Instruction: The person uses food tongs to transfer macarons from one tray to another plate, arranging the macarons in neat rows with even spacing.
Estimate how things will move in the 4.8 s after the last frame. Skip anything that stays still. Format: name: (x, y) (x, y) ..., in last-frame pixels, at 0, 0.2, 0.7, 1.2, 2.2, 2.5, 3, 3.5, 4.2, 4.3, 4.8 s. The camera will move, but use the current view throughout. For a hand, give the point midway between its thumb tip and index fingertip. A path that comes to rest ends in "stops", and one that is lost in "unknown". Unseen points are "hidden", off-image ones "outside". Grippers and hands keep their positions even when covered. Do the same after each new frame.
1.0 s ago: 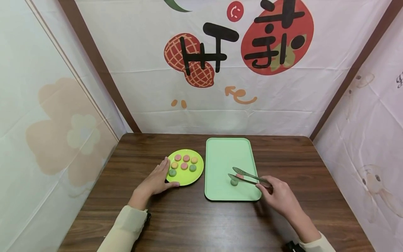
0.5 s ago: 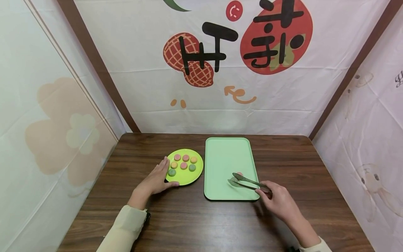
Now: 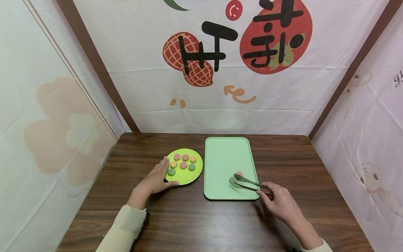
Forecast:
dark green food tongs: (251, 185) (251, 185) (251, 185) (251, 185) (243, 180) (239, 178) (231, 174) (221, 172) (209, 174) (207, 174) (200, 174)
green macaron: (233, 181) (233, 181) (233, 181) (233, 180) (225, 175) (221, 173) (213, 169) (204, 169) (192, 172) (189, 173) (184, 174)
right hand: (250, 189) (250, 189) (250, 189) (251, 189) (243, 185) (239, 183) (230, 177) (221, 176) (209, 176) (207, 176) (200, 176)

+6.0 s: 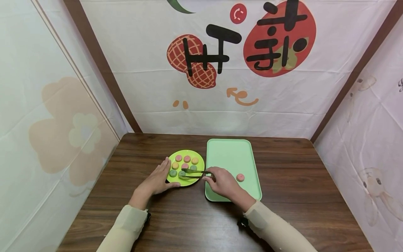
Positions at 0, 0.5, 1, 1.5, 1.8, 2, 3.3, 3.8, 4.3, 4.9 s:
dark green food tongs: (198, 174) (198, 174) (199, 173) (207, 172) (214, 171) (220, 171) (243, 173) (249, 175) (252, 178) (254, 179)
right hand: (196, 177) (195, 176) (198, 175) (208, 175) (214, 175) (219, 174) (242, 178) (248, 180) (252, 183) (255, 185)

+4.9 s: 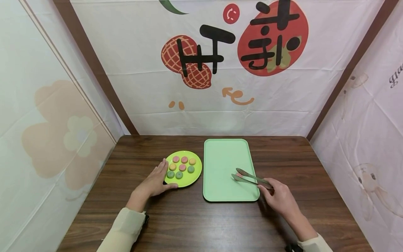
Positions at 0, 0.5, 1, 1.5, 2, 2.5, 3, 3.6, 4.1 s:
dark green food tongs: (251, 178) (252, 179) (252, 179) (247, 176) (240, 174) (231, 172) (223, 172) (213, 172) (207, 173)
pink macaron: (238, 176) (239, 175) (238, 174) (233, 172) (225, 170) (217, 169) (208, 169) (198, 171) (193, 172)
right hand: (252, 184) (253, 184) (252, 184) (247, 181) (239, 179) (231, 177) (222, 176) (212, 176) (207, 177)

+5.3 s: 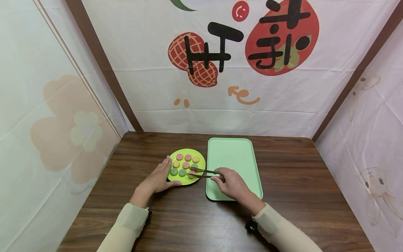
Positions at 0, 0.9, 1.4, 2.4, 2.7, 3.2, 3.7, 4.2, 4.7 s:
dark green food tongs: (207, 174) (206, 174) (205, 173) (227, 165) (239, 163) (254, 162) (265, 162) (275, 162) (278, 163)
right hand: (204, 176) (203, 176) (204, 175) (226, 169) (238, 169) (254, 169) (265, 169) (274, 168) (277, 168)

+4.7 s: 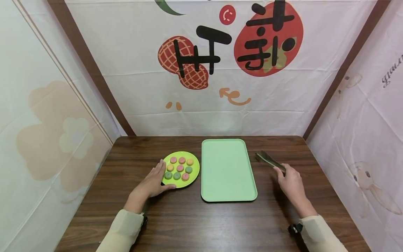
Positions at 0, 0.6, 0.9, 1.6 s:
right hand: (269, 167) (268, 170) (267, 173) (265, 178)

